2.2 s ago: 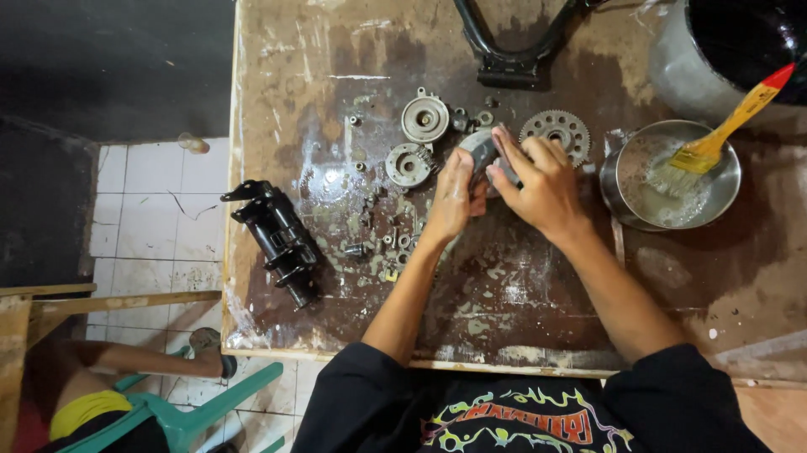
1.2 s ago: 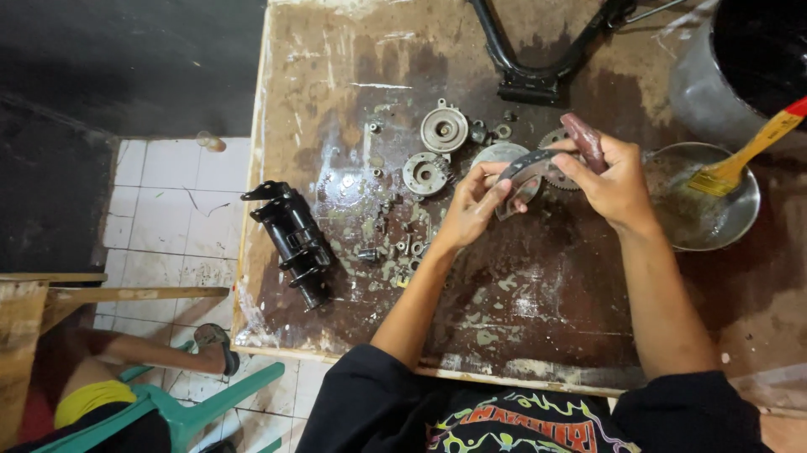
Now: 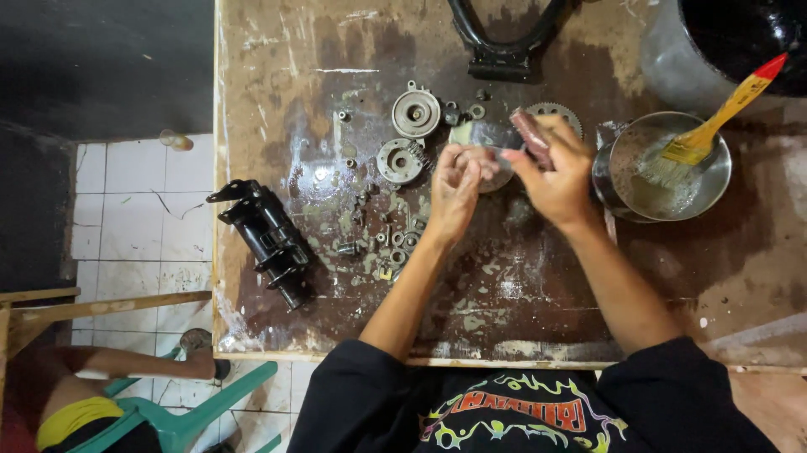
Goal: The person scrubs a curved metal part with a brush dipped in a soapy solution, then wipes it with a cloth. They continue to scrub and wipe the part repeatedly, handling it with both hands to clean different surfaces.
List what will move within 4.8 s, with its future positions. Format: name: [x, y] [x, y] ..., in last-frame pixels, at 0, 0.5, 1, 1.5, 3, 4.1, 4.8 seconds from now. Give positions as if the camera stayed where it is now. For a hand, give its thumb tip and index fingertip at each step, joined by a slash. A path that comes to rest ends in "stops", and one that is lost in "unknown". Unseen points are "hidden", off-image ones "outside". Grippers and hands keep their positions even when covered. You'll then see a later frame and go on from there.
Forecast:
curved metal brake shoe: [485, 136] [469, 165] [491, 185] [493, 181] [469, 163] [476, 148] [478, 148]
folded reddish-brown sandpaper: [531, 136] [512, 147] [516, 148] [557, 110] [493, 138] [492, 135] [485, 139]
left hand: [474, 160]/[479, 151] [449, 147]/[477, 138] [482, 162]/[499, 191] [479, 164]/[514, 148] [452, 148]/[479, 153] [462, 142]/[483, 122] [463, 144]/[487, 136]
right hand: [505, 150]/[518, 118] [494, 163]/[504, 122] [488, 192]/[504, 121] [523, 136]/[541, 92] [498, 155]/[490, 144] [496, 145]/[486, 123] [497, 156]/[481, 137]

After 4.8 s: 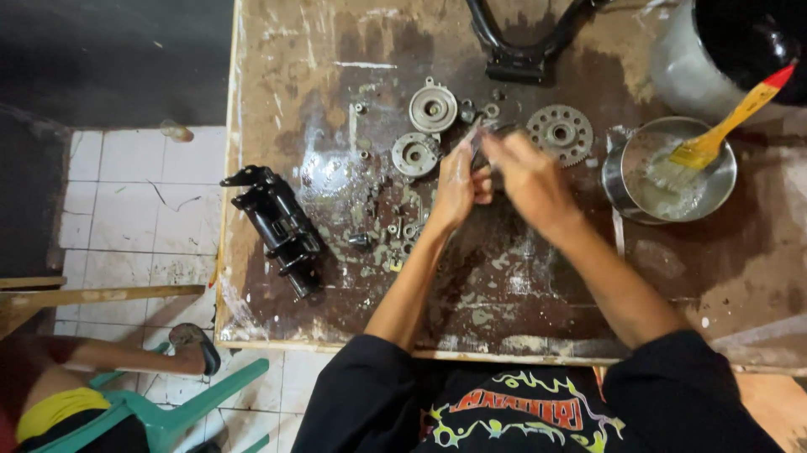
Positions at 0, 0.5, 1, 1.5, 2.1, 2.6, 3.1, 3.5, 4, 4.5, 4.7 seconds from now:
curved metal brake shoe: [477, 148] [475, 144] [470, 142] [459, 146] [462, 143] [478, 134] [472, 139] [473, 139] [479, 137] [476, 156] [486, 172]
folded reddish-brown sandpaper: [485, 138] [514, 107] [538, 108] [558, 100] [550, 100] [455, 171] [471, 155] [460, 178] [449, 182] [483, 160] [491, 147]
left hand: [463, 144]/[486, 137] [458, 141]/[482, 154] [456, 142]/[481, 162] [447, 143]/[460, 141] [455, 145]/[467, 144] [462, 157]/[486, 146] [456, 147]/[479, 163] [450, 145]/[474, 155] [466, 173]/[470, 145] [468, 157]/[467, 183] [478, 163]/[480, 171]
right hand: [496, 156]/[482, 136] [522, 128]/[509, 106] [522, 123]/[526, 94] [574, 100]/[563, 104] [559, 109]/[571, 107] [464, 177]/[463, 178] [478, 154]/[474, 139] [475, 175]/[463, 162] [459, 182]/[443, 171] [495, 172]/[480, 152] [497, 156]/[493, 137]

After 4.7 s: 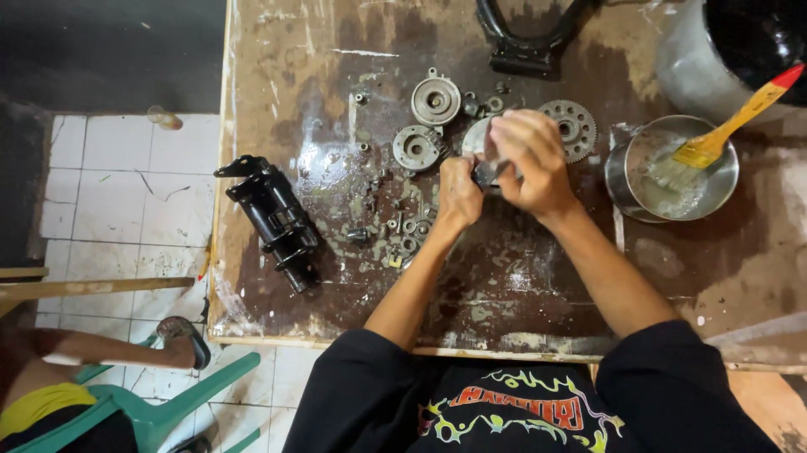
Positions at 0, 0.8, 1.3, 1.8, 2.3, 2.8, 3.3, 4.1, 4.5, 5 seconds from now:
curved metal brake shoe: [485, 171] [489, 162] [497, 158] [503, 174] [469, 162] [472, 144] [464, 137] [462, 133] [460, 127] [498, 89]
folded reddish-brown sandpaper: [492, 146] [493, 143] [494, 132] [483, 124] [462, 177] hidden hidden [482, 148] [484, 143] [511, 59]
left hand: [477, 161]/[479, 169] [486, 157]/[505, 149] [491, 162]/[499, 164] [496, 171]/[504, 167] [473, 165]/[484, 163] [468, 157]/[480, 159] [460, 152]/[474, 155] [454, 138]/[465, 142] [457, 134]/[460, 138] [504, 115]/[502, 115]
right hand: [498, 155]/[494, 135] [514, 156]/[500, 138] [491, 166]/[498, 125] [493, 145]/[483, 121] [473, 190]/[461, 174] [459, 197]/[446, 181] [465, 198]/[446, 184] [474, 176]/[480, 131] [477, 165]/[478, 121] [526, 84]/[497, 54]

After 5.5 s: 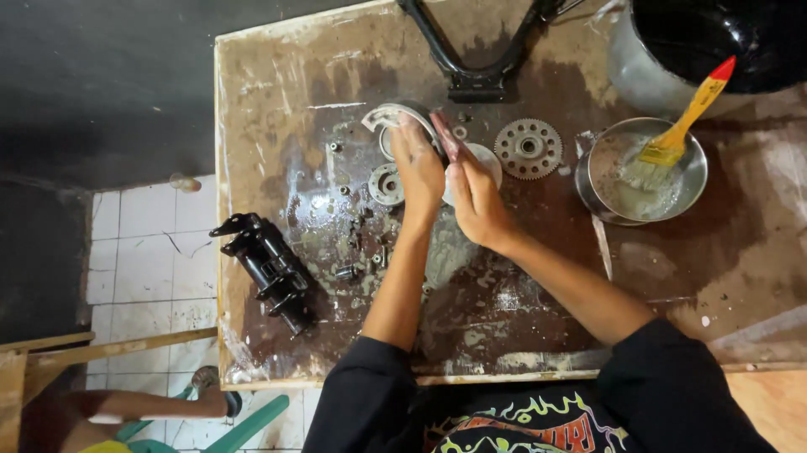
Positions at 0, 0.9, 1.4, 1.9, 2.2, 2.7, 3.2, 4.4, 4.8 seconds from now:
curved metal brake shoe: [414, 116] [447, 116] [446, 110] [413, 109] [426, 116] [419, 119] [425, 129] [425, 128] [449, 141]
folded reddish-brown sandpaper: [445, 136] [443, 90] [453, 85] [436, 114] [443, 104] [498, 142] [507, 136] [425, 116] [461, 92]
left hand: [407, 118]/[427, 128] [444, 123]/[466, 114] [452, 123]/[443, 137] [410, 111]/[418, 127] [424, 114]/[429, 119] [421, 118]/[423, 113] [383, 111]/[446, 150] [430, 133]/[441, 112] [423, 114]/[463, 111]
right hand: [452, 162]/[438, 123] [468, 107]/[440, 79] [467, 107]/[447, 81] [446, 137]/[437, 125] [450, 117]/[437, 103] [506, 164]/[506, 151] [510, 148]/[515, 139] [440, 157]/[419, 130] [479, 112]/[461, 79]

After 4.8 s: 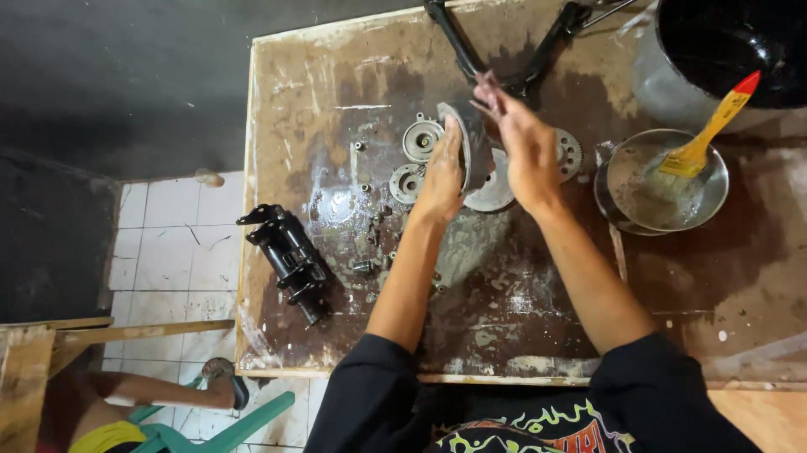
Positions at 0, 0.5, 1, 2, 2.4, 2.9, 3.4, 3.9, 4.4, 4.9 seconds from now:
curved metal brake shoe: [473, 145] [437, 125] [441, 115] [468, 117] [471, 117] [450, 114] [470, 128] [473, 130] [511, 139] [502, 151]
folded reddish-brown sandpaper: [488, 96] [463, 123] [487, 112] [500, 117] [492, 115] [455, 168] [458, 161] [524, 79] [510, 94] [504, 109]
left hand: [448, 117]/[488, 115] [420, 122]/[440, 104] [413, 118]/[463, 118] [456, 118]/[474, 103] [481, 122]/[476, 107] [431, 111]/[459, 133] [452, 116]/[491, 130] [454, 117]/[473, 132] [505, 152]/[513, 129] [496, 138]/[504, 129]
right hand: [505, 115]/[488, 83] [460, 150]/[466, 115] [493, 133]/[487, 113] [514, 140]/[504, 100] [501, 136]/[495, 103] [459, 189]/[446, 154] [487, 154]/[452, 144] [528, 104]/[526, 64] [531, 111]/[509, 92] [514, 138]/[505, 102]

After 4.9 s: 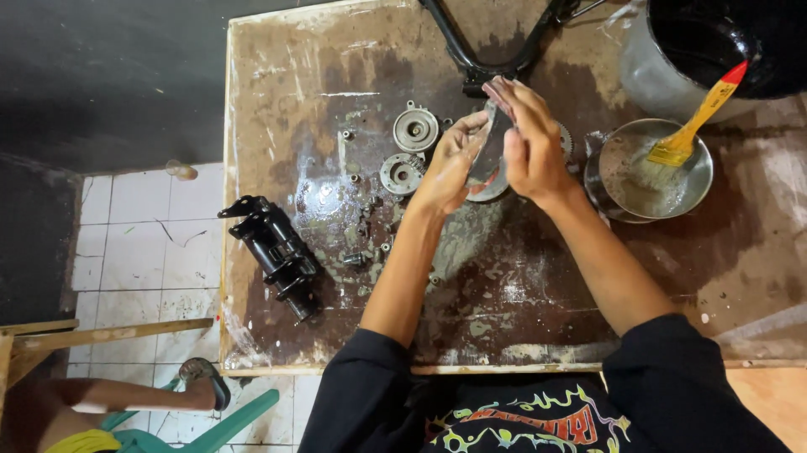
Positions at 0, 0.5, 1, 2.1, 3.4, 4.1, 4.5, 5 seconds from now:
curved metal brake shoe: [493, 141] [458, 104] [476, 105] [457, 98] [478, 125] [493, 92] [498, 97] [503, 135]
folded reddish-brown sandpaper: [499, 97] [460, 113] [496, 91] [448, 124] [493, 101] [498, 172] [510, 122] [495, 112]
left hand: [488, 127]/[495, 118] [478, 132]/[493, 111] [486, 127]/[502, 109] [447, 107]/[490, 110] [471, 118]/[484, 128] [494, 112]/[509, 126] [504, 124]/[532, 124] [492, 123]/[522, 136]
right hand: [510, 126]/[501, 89] [467, 159]/[458, 115] [501, 119]/[488, 70] [468, 157]/[446, 126] [508, 119]/[495, 82] [517, 186]/[495, 154] [541, 161]/[516, 134] [536, 138]/[504, 114]

